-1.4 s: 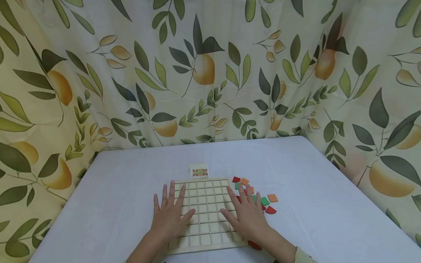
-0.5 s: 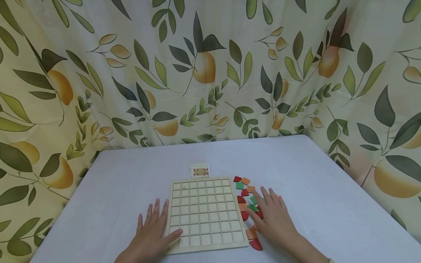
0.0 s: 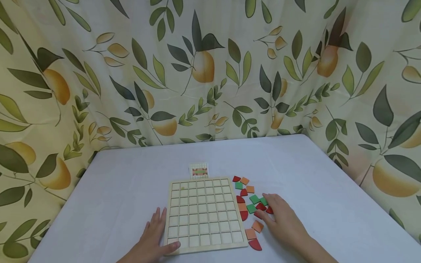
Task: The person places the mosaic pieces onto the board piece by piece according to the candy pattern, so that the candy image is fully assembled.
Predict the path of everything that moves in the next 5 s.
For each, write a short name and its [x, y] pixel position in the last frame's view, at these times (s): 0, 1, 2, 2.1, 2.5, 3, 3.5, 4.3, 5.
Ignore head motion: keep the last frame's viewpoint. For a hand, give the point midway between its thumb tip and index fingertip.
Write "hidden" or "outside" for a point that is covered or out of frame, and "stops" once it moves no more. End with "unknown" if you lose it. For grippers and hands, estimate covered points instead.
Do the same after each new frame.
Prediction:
right hand: [266, 203] [276, 210] [275, 211] [276, 211] [276, 212] [279, 214] [279, 212] [280, 211] [275, 210]

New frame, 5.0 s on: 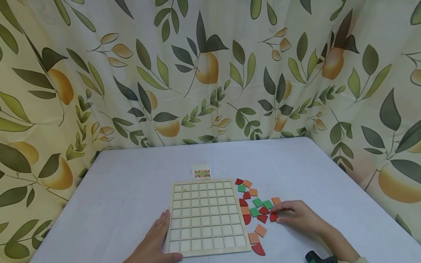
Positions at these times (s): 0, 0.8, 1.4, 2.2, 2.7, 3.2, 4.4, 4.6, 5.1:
red quarter-circle mosaic piece: [274, 217] [248, 208] [236, 202] [232, 200] stops
right hand: [279, 214] [255, 205] [243, 200] [240, 198] [239, 198] [239, 198] [239, 198] [242, 198] [252, 198]

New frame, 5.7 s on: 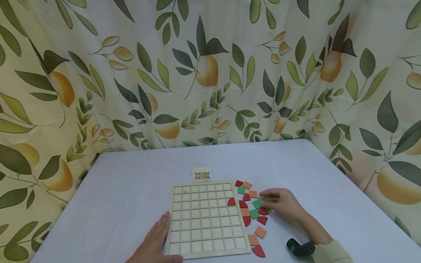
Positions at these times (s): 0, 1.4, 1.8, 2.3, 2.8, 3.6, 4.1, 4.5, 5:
orange square mosaic piece: hidden [276, 204] [275, 204] [275, 203] [266, 199] [247, 206] [239, 210] [236, 210] [235, 210]
right hand: [266, 198] [282, 201] [281, 202] [280, 200] [272, 197] [253, 205] [246, 208] [242, 208] [240, 209]

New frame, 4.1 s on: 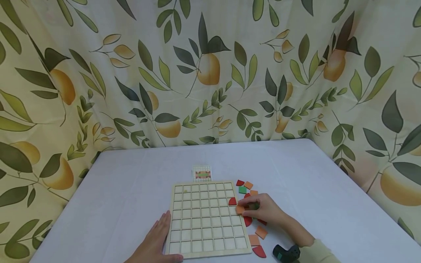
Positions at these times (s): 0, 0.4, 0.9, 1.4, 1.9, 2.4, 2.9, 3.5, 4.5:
right hand: [247, 209] [243, 208] [241, 209] [241, 209] [241, 208] [240, 209] [242, 208] [251, 207] [267, 219]

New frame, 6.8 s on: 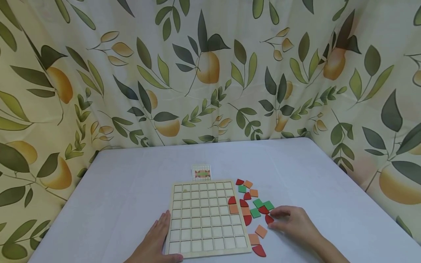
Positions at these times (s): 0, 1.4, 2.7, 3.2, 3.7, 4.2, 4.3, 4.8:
red quarter-circle mosaic piece: [269, 219] [255, 217] [238, 219] stops
right hand: [275, 219] [260, 217] [246, 219] stops

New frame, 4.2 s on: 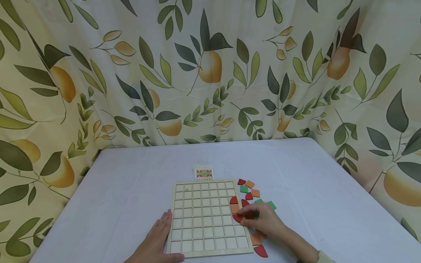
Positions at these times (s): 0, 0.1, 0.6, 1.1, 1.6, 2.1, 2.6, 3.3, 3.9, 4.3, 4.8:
right hand: [246, 217] [246, 217] [245, 217] [245, 217] [246, 216] [247, 213] [250, 203] [255, 195] stops

